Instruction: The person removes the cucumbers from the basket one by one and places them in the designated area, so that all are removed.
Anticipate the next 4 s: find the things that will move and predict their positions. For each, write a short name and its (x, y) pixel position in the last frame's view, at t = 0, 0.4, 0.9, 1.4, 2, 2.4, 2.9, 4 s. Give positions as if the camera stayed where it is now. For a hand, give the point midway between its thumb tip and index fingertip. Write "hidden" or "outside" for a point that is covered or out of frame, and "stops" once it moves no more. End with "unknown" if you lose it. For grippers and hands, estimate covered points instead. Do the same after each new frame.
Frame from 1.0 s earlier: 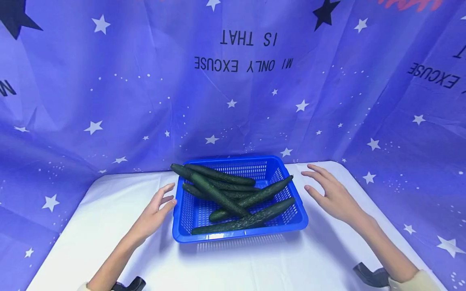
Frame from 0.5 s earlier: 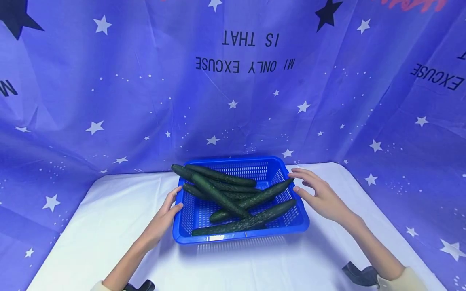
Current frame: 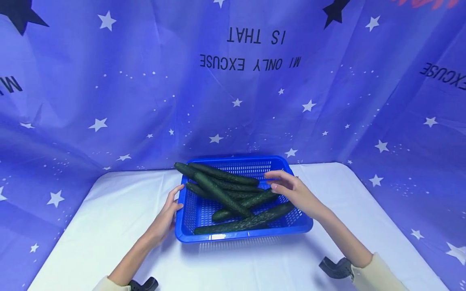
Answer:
dark green cucumber: (221, 196) (221, 196) (221, 196) (221, 194) (219, 195) (222, 192) (248, 166) (322, 174)
right hand: (267, 181) (239, 189) (225, 195) (220, 194) (220, 195) (222, 191) (246, 157) (320, 158)

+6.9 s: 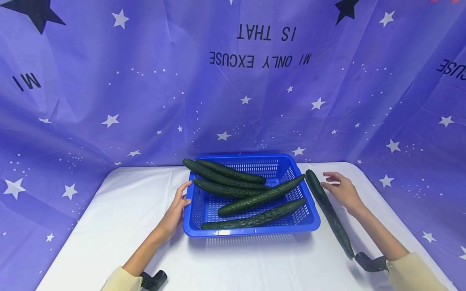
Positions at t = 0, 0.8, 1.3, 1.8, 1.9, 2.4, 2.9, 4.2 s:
dark green cucumber: (263, 197) (263, 197) (263, 197) (262, 197) (262, 197) (263, 196) (272, 182) (343, 192)
right hand: (323, 179) (267, 182) (261, 191) (262, 198) (262, 198) (264, 197) (276, 183) (341, 190)

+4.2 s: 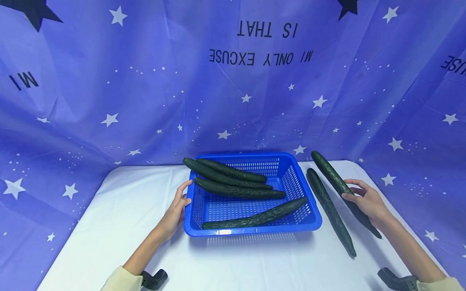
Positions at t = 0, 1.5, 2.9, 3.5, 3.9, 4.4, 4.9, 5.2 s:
dark green cucumber: (344, 192) (344, 205) (340, 210) stops
dark green cucumber: (256, 220) (256, 220) (256, 220) (256, 220) (256, 220) (257, 220) (256, 214) (262, 204)
right hand: (343, 189) (341, 203) (300, 186) (260, 206) (258, 216) (257, 219) (257, 213) (261, 204)

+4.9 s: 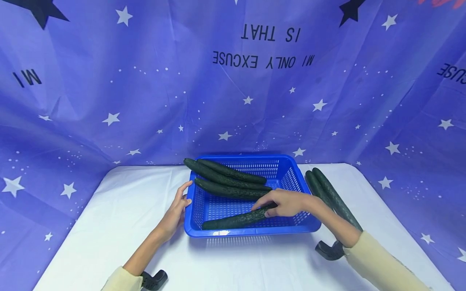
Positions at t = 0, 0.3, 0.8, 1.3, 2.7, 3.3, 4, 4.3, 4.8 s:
dark green cucumber: (256, 215) (262, 205) (275, 196) (313, 182) (353, 207) stops
right hand: (257, 214) (262, 205) (280, 195) (313, 180) (353, 203) (351, 204) (349, 204) (346, 193) (300, 174)

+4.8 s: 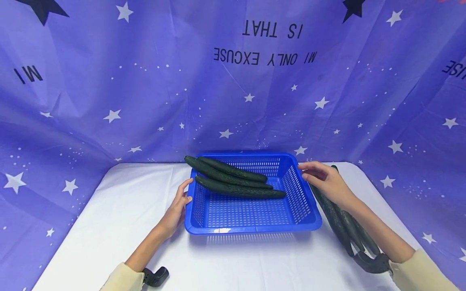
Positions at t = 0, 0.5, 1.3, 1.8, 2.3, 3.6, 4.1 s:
dark green cucumber: (240, 191) (240, 191) (240, 191) (240, 191) (239, 191) (241, 187) (248, 167)
right hand: (301, 172) (259, 165) (237, 178) (240, 188) (239, 191) (238, 189) (244, 167)

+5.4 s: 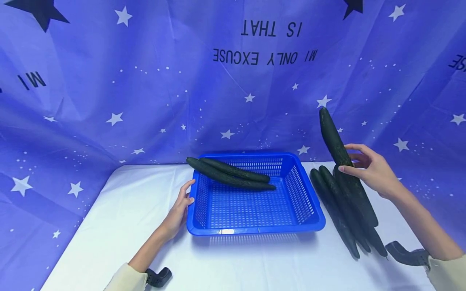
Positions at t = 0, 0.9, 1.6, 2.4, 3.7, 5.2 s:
dark green cucumber: (348, 169) (377, 210) (373, 212) (368, 212) (348, 180) (348, 180)
right hand: (342, 158) (369, 197) (364, 199) (360, 201) (272, 155) (232, 171)

